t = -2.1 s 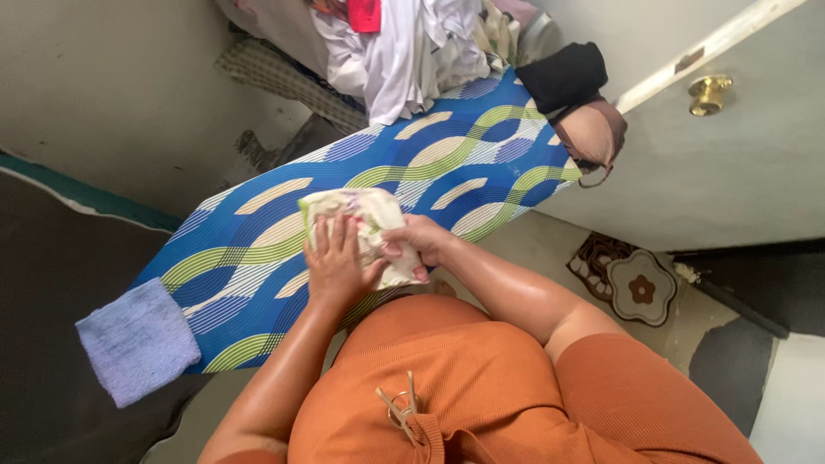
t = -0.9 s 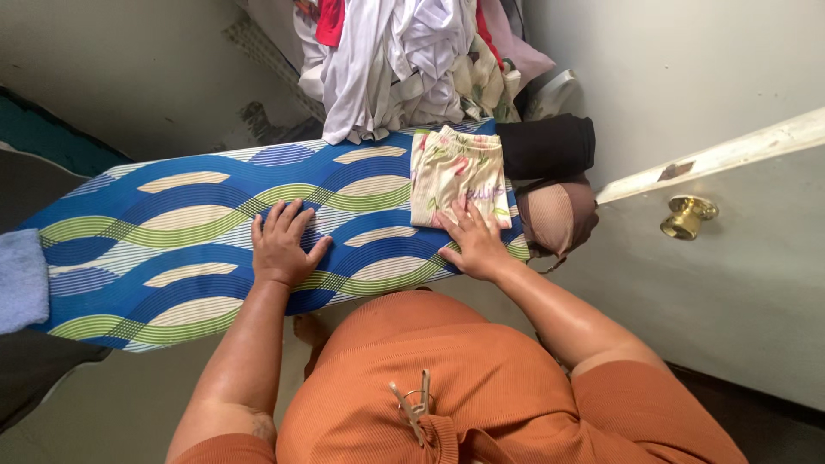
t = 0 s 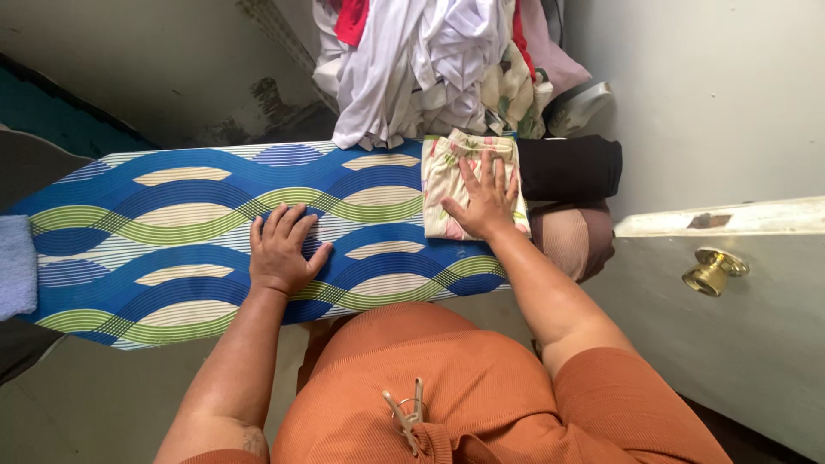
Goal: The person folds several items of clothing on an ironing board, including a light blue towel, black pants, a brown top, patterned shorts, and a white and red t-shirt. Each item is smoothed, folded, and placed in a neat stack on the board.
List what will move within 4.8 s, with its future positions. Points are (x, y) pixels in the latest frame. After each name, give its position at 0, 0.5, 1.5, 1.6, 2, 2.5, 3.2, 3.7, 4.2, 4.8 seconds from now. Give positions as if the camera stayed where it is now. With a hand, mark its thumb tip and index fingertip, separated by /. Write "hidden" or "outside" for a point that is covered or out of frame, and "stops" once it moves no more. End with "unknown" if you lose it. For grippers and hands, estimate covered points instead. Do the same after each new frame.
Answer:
light blue towel: (13, 267) (13, 267) (13, 267) (13, 267) (13, 267) (13, 267) (13, 267) (70, 250) (308, 297) (488, 276)
white and red t-shirt: (380, 71) (397, 61) (379, 230) (375, 232) (361, 236) (297, 244) (284, 246) (250, 246) (213, 242) (213, 242)
left hand: (327, 245)/(312, 218) (324, 251)/(309, 222) (311, 237)/(284, 200) (308, 237)/(316, 212) (267, 248)/(276, 225) (143, 268)/(150, 260) (12, 278)/outside (91, 263)/(23, 231) (298, 289)/(282, 224) (279, 263)/(264, 221)
right hand: (442, 204)/(463, 160) (398, 77)/(402, 77) (350, 297)/(345, 275) (357, 297)/(362, 279) (353, 337)/(357, 310) outside (327, 296)/(342, 246) (271, 294)/(279, 241) (337, 270)/(336, 252) (502, 268)/(497, 255)

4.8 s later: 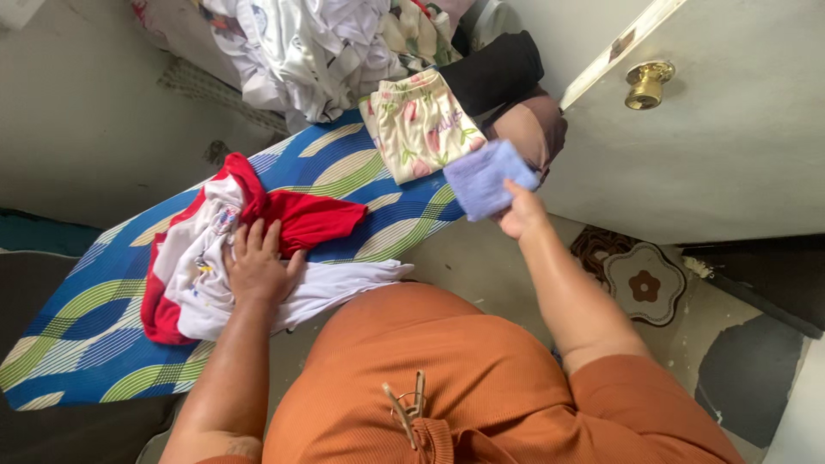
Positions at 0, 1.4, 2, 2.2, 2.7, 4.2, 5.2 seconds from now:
light blue towel: (490, 179) (527, 136) (343, 217) stops
white and red t-shirt: (239, 258) (239, 258) (268, 258) (263, 251) (207, 218) (280, 261) (260, 242)
left hand: (302, 254)/(274, 221) (306, 252)/(278, 220) (201, 270)/(167, 269) (148, 266)/(141, 273) (34, 304)/(49, 316) (137, 195)/(137, 193) (133, 367)/(94, 378)
right hand: (505, 179)/(496, 173) (506, 149)/(524, 109) (352, 231)/(365, 195) (359, 173)/(357, 167) outside (421, 196)/(425, 192) (404, 205)/(425, 186)

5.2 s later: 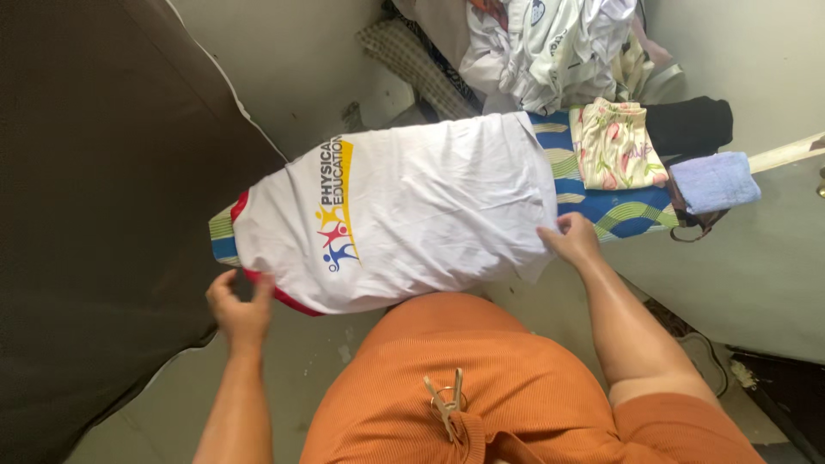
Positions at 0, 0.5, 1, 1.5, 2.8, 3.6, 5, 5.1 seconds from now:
white and red t-shirt: (406, 213) (413, 181) (410, 195) (419, 205) (411, 209) (437, 144) (434, 184) (434, 215)
left hand: (269, 277)/(232, 272) (305, 217)/(319, 205) (281, 236)/(287, 232) (314, 286)/(309, 277) (267, 272)/(311, 257) (196, 200)/(223, 176) (217, 281)/(214, 279) (247, 337)/(230, 333)
right hand: (538, 231)/(561, 222) (520, 216)/(537, 198) (555, 193)/(549, 199) (564, 208)/(566, 208) (537, 220)/(544, 200) (721, 90)/(716, 71) (636, 192)/(622, 180) (651, 232)/(633, 220)

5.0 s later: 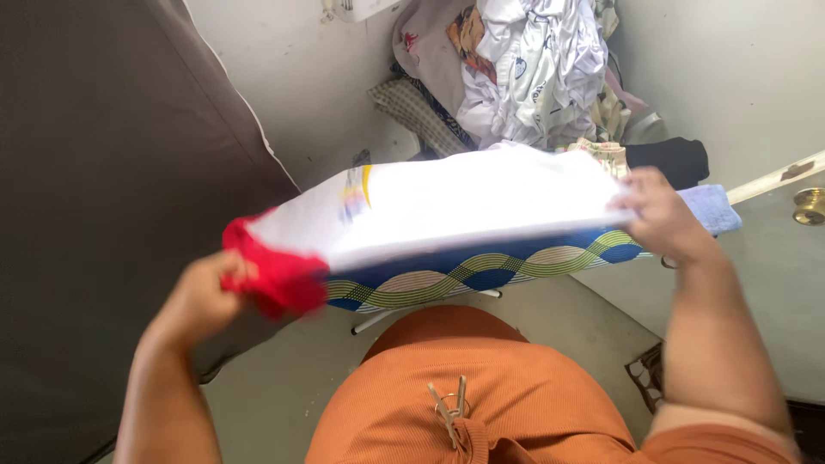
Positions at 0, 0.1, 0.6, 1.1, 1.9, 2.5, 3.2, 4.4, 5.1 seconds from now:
white and red t-shirt: (438, 206) (439, 236) (413, 242) (410, 242) (409, 166) (409, 167) (409, 207) (389, 250) (397, 256)
left hand: (237, 292)/(236, 289) (261, 347)/(246, 342) (276, 253)/(272, 258) (281, 279)/(278, 271) (196, 160)/(204, 161) (149, 122)/(165, 134) (204, 287)/(229, 262) (212, 245)/(213, 240) (273, 247)/(248, 234)
right hand: (626, 217)/(611, 206) (644, 255)/(626, 245) (530, 233)/(537, 235) (549, 259)/(548, 252) (647, 141)/(651, 127) (657, 89)/(643, 71) (596, 220)/(581, 204) (539, 180)/(538, 178) (506, 201)/(521, 187)

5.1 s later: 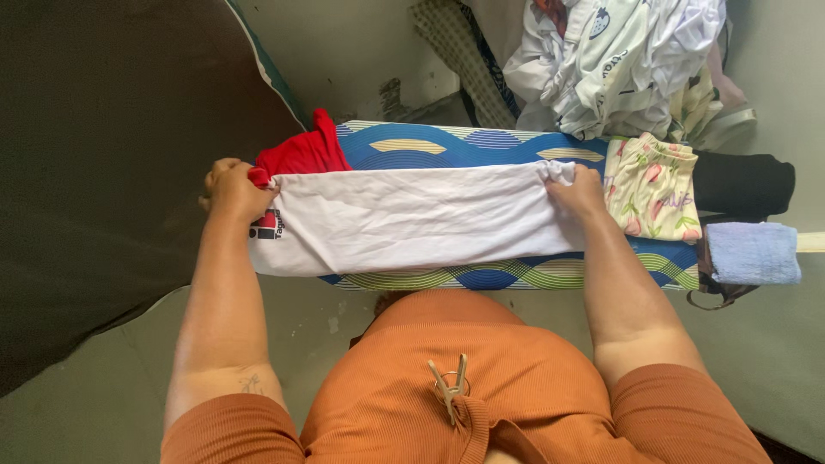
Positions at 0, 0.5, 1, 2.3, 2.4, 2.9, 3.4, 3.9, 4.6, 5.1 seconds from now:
white and red t-shirt: (412, 219) (400, 187) (413, 184) (400, 195) (398, 195) (442, 209) (385, 195) (388, 192) (402, 204) (383, 191)
left hand: (278, 190)/(252, 169) (221, 162)/(210, 144) (211, 240)/(223, 230) (395, 186)/(359, 145) (426, 200)/(398, 161) (448, 194)/(447, 165) (280, 152)/(322, 161) (321, 198)/(293, 155) (421, 208)/(406, 165) (336, 165)/(364, 170)
right hand: (548, 184)/(569, 171) (581, 175)/(589, 161) (611, 234)/(603, 228) (547, 223)/(563, 223) (553, 211)/(554, 203) (601, 204)/(594, 167) (362, 217)/(362, 171) (430, 215)/(440, 178) (470, 207)/(469, 181) (364, 200)/(388, 144)

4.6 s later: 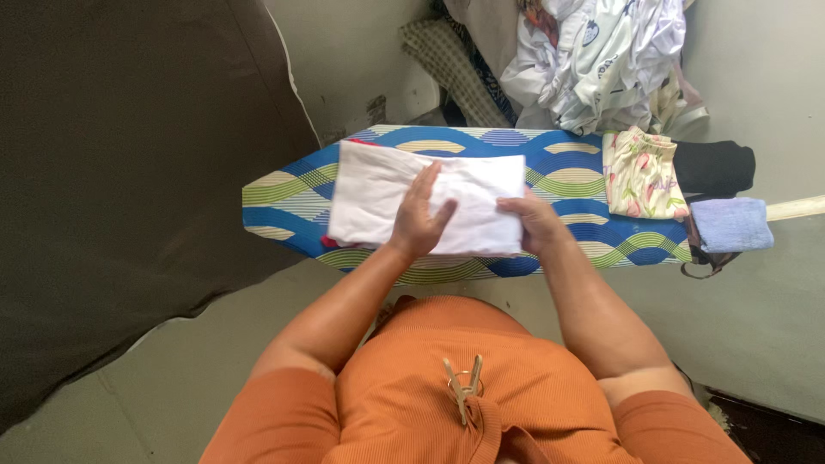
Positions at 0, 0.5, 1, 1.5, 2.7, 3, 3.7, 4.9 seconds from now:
white and red t-shirt: (429, 202) (410, 191) (414, 193) (407, 190) (518, 185) (502, 204) (489, 209) (628, 255)
left hand: (456, 201)/(435, 164) (368, 165)/(390, 172) (425, 235)/(406, 178) (422, 258)/(405, 184) (449, 250)/(445, 206) (448, 249)/(463, 216) (449, 248)/(459, 212) (559, 179)/(539, 178)
right hand: (498, 201)/(493, 179) (398, 197)/(417, 145) (407, 232)/(413, 169) (398, 245)/(405, 183) (517, 221)/(513, 198) (482, 245)/(493, 213) (512, 231)/(536, 225) (681, 266)/(655, 249)

